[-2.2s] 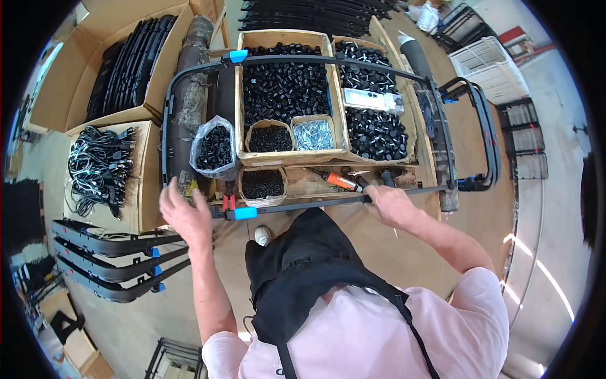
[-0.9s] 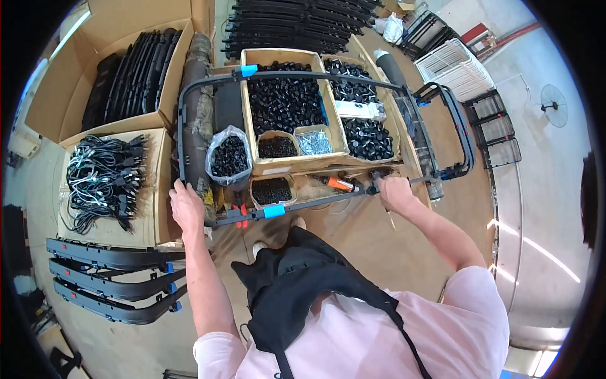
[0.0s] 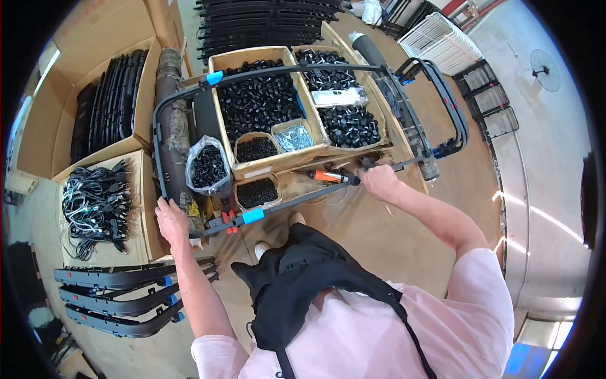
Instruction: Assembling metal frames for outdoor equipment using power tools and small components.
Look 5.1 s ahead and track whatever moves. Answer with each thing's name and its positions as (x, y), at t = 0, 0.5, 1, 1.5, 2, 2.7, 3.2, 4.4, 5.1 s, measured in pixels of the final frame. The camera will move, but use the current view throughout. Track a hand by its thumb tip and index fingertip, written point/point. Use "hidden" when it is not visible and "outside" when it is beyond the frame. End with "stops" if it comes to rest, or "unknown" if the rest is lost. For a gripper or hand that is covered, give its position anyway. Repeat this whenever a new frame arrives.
black metal frame with slim curved end: (295, 201) (310, 196) (334, 192) (340, 194) (351, 196) (372, 189) (414, 231) (488, 170) (471, 159)
left hand: (170, 200)/(161, 199) (170, 199)/(160, 198) (168, 201)/(157, 201) (169, 200)/(154, 201) (163, 200)/(149, 199) (150, 190)/(154, 201) (109, 231)/(115, 241) (463, 190)/(459, 185) (463, 175)/(454, 166)
right hand: (370, 182)/(370, 179) (367, 186)/(367, 184) (346, 186)/(359, 188) (349, 192)/(355, 187) (342, 190)/(343, 185) (389, 161)/(385, 178) (376, 201)/(371, 202) (401, 211)/(399, 211) (405, 205)/(398, 207)

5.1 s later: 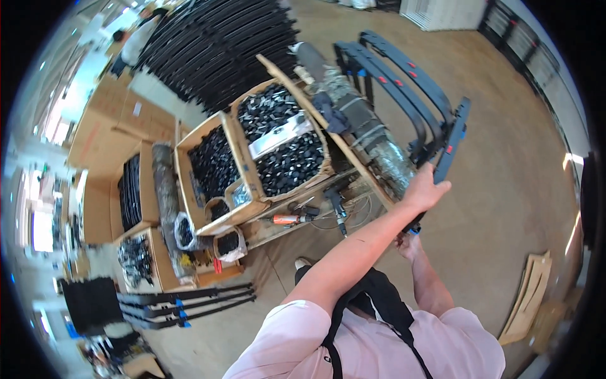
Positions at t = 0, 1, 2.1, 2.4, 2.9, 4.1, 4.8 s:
black metal frame with slim curved end: (447, 156) (391, 103) stops
black metal frame with vented housing: (151, 312) (151, 312) (158, 322) (163, 326) (166, 332) (78, 295) (138, 243)
black metal frame with vented housing: (151, 323) (151, 323) (162, 339) (162, 342) (164, 347) (90, 300) (149, 238)
left hand: (445, 184)/(431, 172) (184, 341)/(186, 340) (146, 323)/(148, 320) (158, 318)/(162, 315) (170, 328)/(174, 324) (149, 309)/(149, 301) (218, 250)/(223, 254)
right hand: (408, 224)/(397, 229) (358, 250)/(363, 251) (209, 324)/(213, 311) (210, 320)/(210, 302) (214, 323)/(211, 310) (75, 181)/(80, 181) (175, 148)/(180, 148)

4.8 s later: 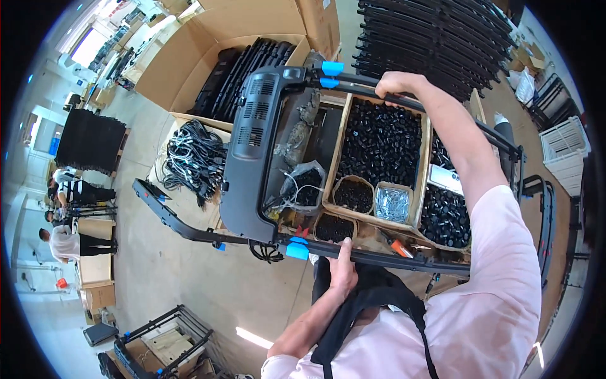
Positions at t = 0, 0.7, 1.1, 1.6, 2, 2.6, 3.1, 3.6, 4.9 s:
black metal frame with vented housing: (248, 156) (261, 146) (262, 140) stops
black metal frame with vented housing: (270, 161) (280, 153) (281, 140) (281, 140) (281, 140) (281, 140) (281, 140) (281, 140) hidden
black threaded knob: hidden hidden hidden hidden (481, 166) (461, 105) (446, 102) hidden hidden
black threaded knob: hidden hidden hidden hidden hidden (438, 183) (392, 230) (409, 241) (422, 262)
left hand: (345, 240)/(333, 239) (345, 239)/(331, 240) (338, 258)/(337, 265) (427, 199)/(426, 194) (428, 156)/(430, 153) (437, 190)/(437, 182) (395, 236)/(396, 220) (408, 248)/(410, 234) (419, 261)/(423, 255)
right hand: (385, 95)/(387, 100) (381, 107)/(384, 112) (436, 123)/(437, 123) (450, 166)/(445, 161) (462, 172)/(465, 165) (447, 114)/(443, 104) (437, 110)/(431, 102) (424, 91)/(430, 93) (439, 106)/(443, 107)

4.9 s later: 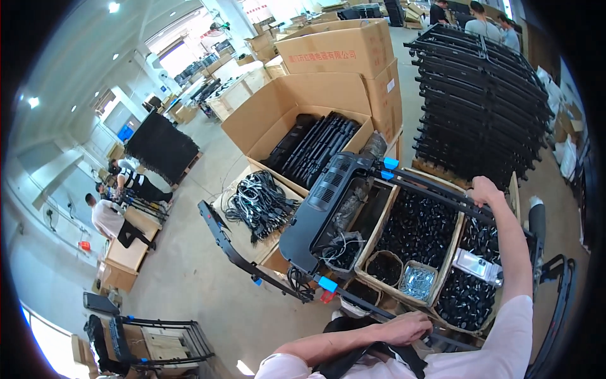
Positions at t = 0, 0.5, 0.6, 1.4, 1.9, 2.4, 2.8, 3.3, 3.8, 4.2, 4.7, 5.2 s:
left hand: (423, 332)/(428, 327) (423, 338)/(428, 331) (423, 341)/(429, 332) (425, 339)/(433, 330) (423, 338)/(431, 336) (419, 337)/(431, 328) (424, 343)/(430, 335) (420, 341)/(430, 328) (362, 322)/(362, 328) (353, 289)/(365, 300) stops
right hand: (469, 193)/(474, 193) (464, 187)/(473, 187) (463, 187)/(473, 188) (476, 192)/(476, 190) (476, 192)/(477, 190) (475, 194)/(476, 193) (474, 197)/(475, 196) (466, 200)/(472, 194) (420, 337)/(431, 328) (428, 348)/(439, 347) (439, 338)/(443, 336) (442, 339)/(444, 336)

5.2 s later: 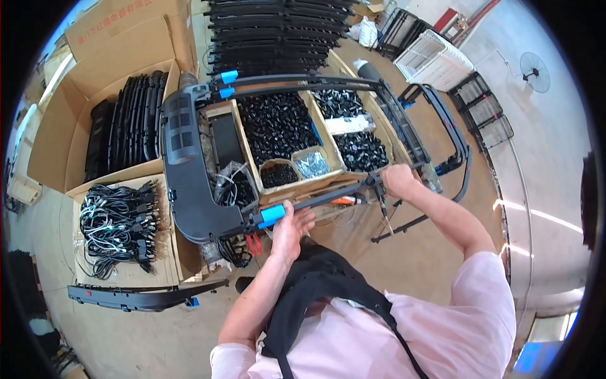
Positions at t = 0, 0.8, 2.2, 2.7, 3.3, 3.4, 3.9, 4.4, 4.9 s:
black metal frame with vented housing: (187, 166) (194, 157) hidden hidden (125, 361) (130, 353) (120, 323) (129, 320) (129, 320)
left hand: (287, 203)/(301, 206) (280, 209)/(295, 207) (160, 346)/(175, 305) unknown
right hand: (383, 180)/(382, 178) (369, 191)/(370, 178) unknown

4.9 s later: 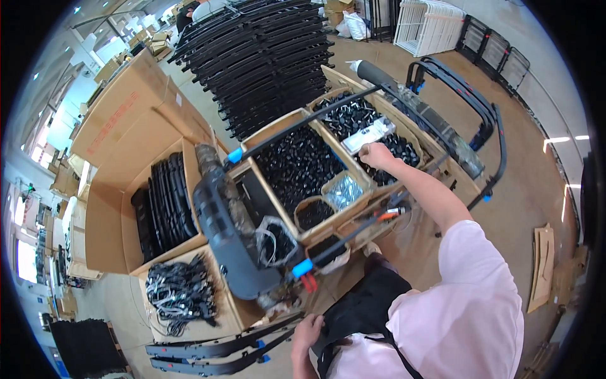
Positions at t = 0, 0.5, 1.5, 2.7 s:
black threaded knob: hidden hidden (356, 170) (377, 212)
left hand: (321, 316)/(319, 318) (376, 227)/(374, 225) (362, 165)/(361, 167) (380, 216)/(375, 209)
right hand: (362, 160)/(359, 157) (334, 131)/(328, 125) (336, 120)/(325, 118) (289, 117)/(292, 116)

